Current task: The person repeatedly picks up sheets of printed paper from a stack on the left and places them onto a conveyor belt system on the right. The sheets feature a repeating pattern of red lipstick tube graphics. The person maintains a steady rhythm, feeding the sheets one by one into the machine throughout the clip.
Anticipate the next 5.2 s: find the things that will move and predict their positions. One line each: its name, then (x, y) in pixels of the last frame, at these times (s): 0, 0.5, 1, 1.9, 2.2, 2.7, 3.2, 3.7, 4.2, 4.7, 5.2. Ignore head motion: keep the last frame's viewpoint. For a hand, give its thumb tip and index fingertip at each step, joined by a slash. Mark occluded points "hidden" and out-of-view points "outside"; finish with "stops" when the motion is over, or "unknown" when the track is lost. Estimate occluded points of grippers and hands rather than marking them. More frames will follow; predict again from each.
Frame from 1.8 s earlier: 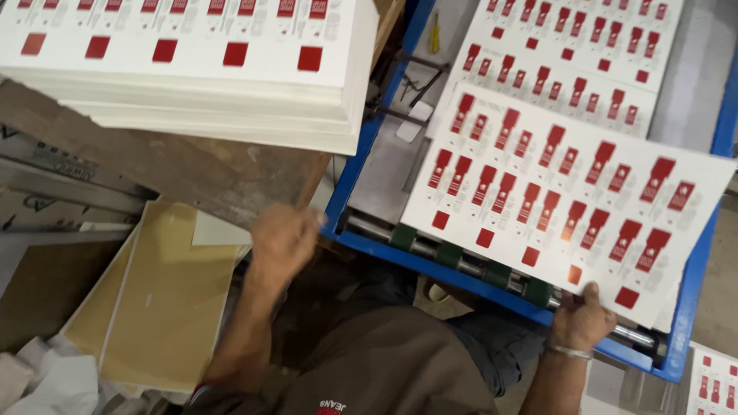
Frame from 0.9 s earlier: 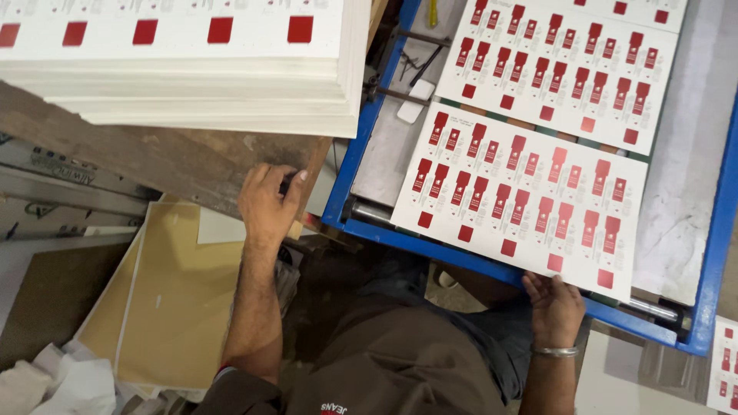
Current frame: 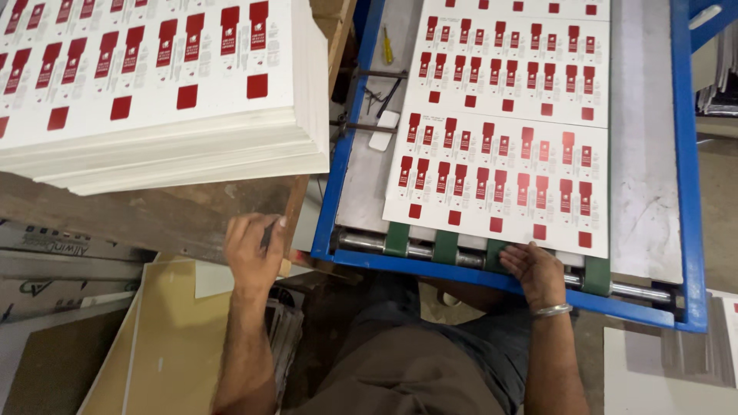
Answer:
white sheet with red lipstick prints: (498, 182) (490, 174) (496, 164) (496, 100) stops
white sheet with red lipstick prints: (138, 52) (138, 52) (138, 52) (128, 25) (120, 12) (74, 9) (67, 31) (89, 24) (88, 38) (205, 93) (485, 107)
left hand: (284, 216)/(276, 212) (260, 139)/(222, 99) (248, 121)/(223, 94) (223, 112)/(210, 94) (234, 113)/(210, 92) (244, 105)/(213, 88) (243, 112)/(215, 93) (240, 112)/(213, 95) (229, 121)/(208, 94) (390, 196)/(390, 156) (319, 190)/(294, 149)
right hand: (535, 243)/(520, 245) (520, 256)/(535, 242) (481, 220)/(497, 198) (511, 245)/(537, 232) (512, 246)/(537, 233) (505, 226)/(526, 211) (499, 169)/(489, 171) (467, 254)/(489, 235) (474, 246)/(494, 231) (426, 193)/(411, 185) (556, 202)/(558, 192)

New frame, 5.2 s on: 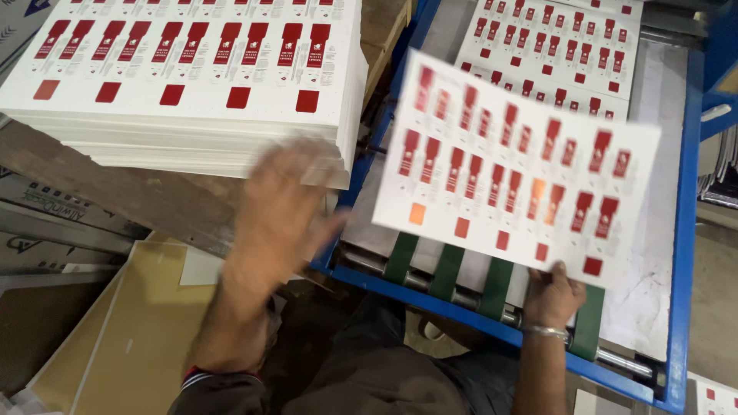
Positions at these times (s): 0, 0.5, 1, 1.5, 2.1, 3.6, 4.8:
white sheet with red lipstick prints: (517, 167) (513, 208) (508, 190) (509, 183) (552, 50) stops
left hand: (352, 216)/(337, 173) (296, 130)/(268, 93) (291, 120)/(269, 93) stops
right hand: (559, 264)/(563, 254) (563, 295)/(563, 291) (554, 278)/(548, 270) (542, 264)/(532, 263) (519, 307)/(551, 299) (512, 300)/(542, 294) outside

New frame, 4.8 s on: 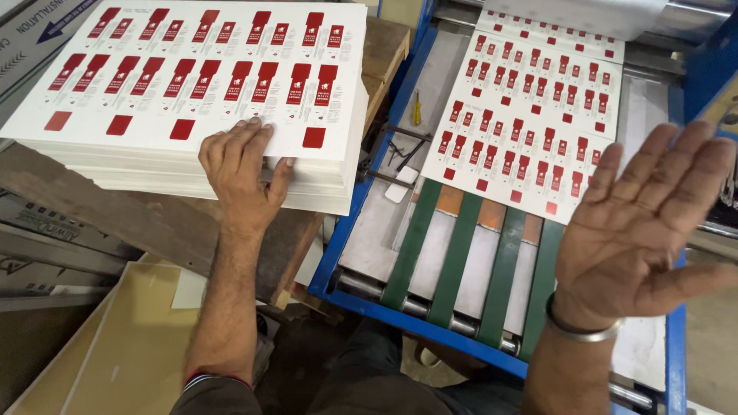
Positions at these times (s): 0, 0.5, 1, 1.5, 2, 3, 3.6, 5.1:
white sheet with red lipstick prints: (198, 75) (198, 75) (201, 74) (326, 135) (518, 206) (520, 194) (534, 119) (534, 119)
white sheet with red lipstick prints: hidden hidden hidden (214, 70) (214, 70) (214, 70) (215, 80) (215, 91)
left hand: (291, 155)/(269, 128) (287, 156)/(270, 130) (259, 146)/(259, 125) (421, 257)/(432, 223) (335, 220)/(306, 177) (306, 161)/(276, 125) (294, 161)/(275, 136) (288, 160)/(287, 141)
right hand: (734, 282)/(731, 144) outside/(715, 124) (681, 250)/(630, 159) (458, 223)/(450, 226) (570, 288)/(575, 275) (554, 255)/(550, 250) (533, 287)/(521, 284) (466, 265)/(455, 252)

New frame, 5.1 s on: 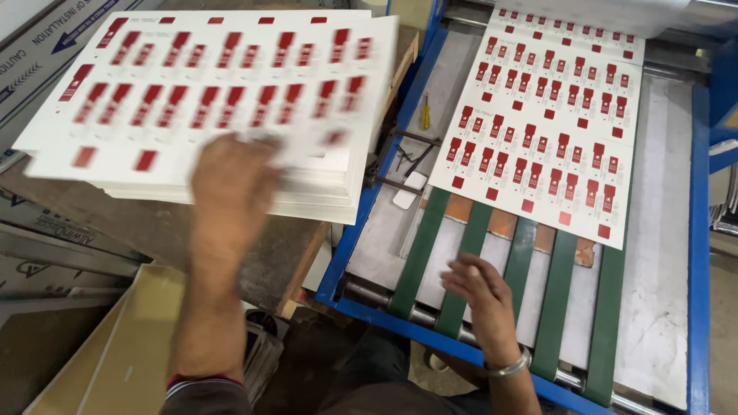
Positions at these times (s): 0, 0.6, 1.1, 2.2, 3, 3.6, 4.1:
white sheet with red lipstick prints: (213, 98) (481, 185) (520, 254) (520, 223) (543, 140) stops
white sheet with red lipstick prints: (196, 23) (196, 23) (221, 84) (228, 81) (225, 83) (379, 172) (552, 269)
left hand: (289, 167)/(287, 148) (399, 294)/(387, 244) (301, 171)/(278, 137) (307, 159)/(280, 139) (279, 154)/(276, 137) (457, 341)/(463, 313) (423, 348)/(427, 360)
right hand: (473, 269)/(462, 256) (534, 261)/(540, 249) (564, 321)/(569, 317) (551, 291)/(535, 291) (536, 287)/(525, 283) (489, 258)/(486, 244) (579, 342)/(582, 332)

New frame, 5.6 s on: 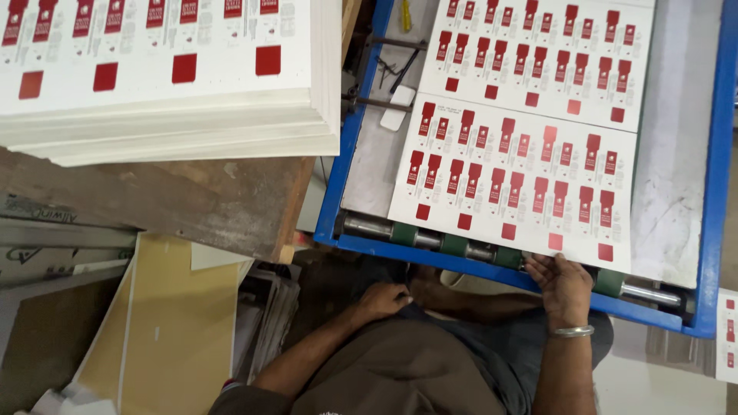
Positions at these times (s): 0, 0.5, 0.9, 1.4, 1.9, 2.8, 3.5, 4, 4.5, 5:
white sheet with red lipstick prints: (515, 181) (490, 102) stops
left hand: (410, 300)/(406, 295) (405, 299)/(401, 293) (417, 294)/(419, 288) (479, 330)/(492, 319) (561, 336)/(570, 325) (646, 265)/(651, 194) (634, 276)/(642, 206) (635, 279)/(642, 208) (646, 277)/(650, 206) (656, 262)/(639, 203)
right hand: (564, 252)/(549, 247) (557, 251)/(538, 252) (565, 276)/(553, 272) (570, 300)/(559, 297) (569, 307)/(552, 306) (537, 292)/(521, 297) (552, 320)/(535, 319) (574, 346)/(557, 344) (630, 358)/(611, 359) outside

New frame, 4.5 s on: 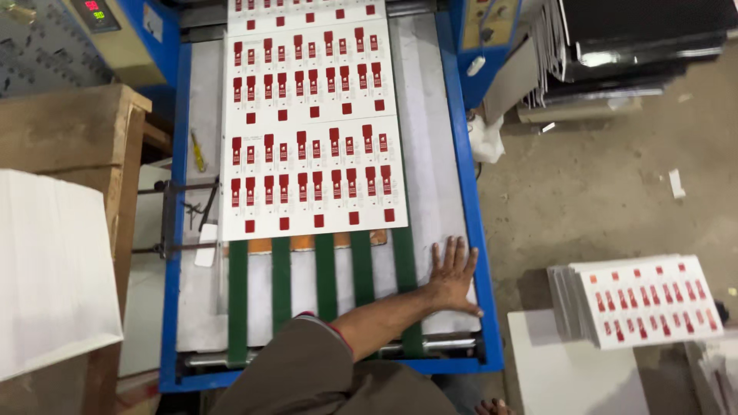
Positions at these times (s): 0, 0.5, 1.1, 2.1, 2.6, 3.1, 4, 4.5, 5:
white sheet with red lipstick prints: hidden hidden hidden hidden hidden hidden hidden outside (133, 269)
left hand: (480, 315)/(471, 247) (474, 306)/(456, 251) (506, 261)/(474, 225) (485, 132)/(443, 132) (481, 131)/(439, 133) (534, 184)/(497, 183) unknown
right hand: (497, 384)/(489, 385) (630, 310)/(619, 315) (588, 74)/(581, 73) outside outside outside/(457, 5) (409, 237)/(402, 240) (422, 261)/(416, 259) (251, 269)/(248, 262)

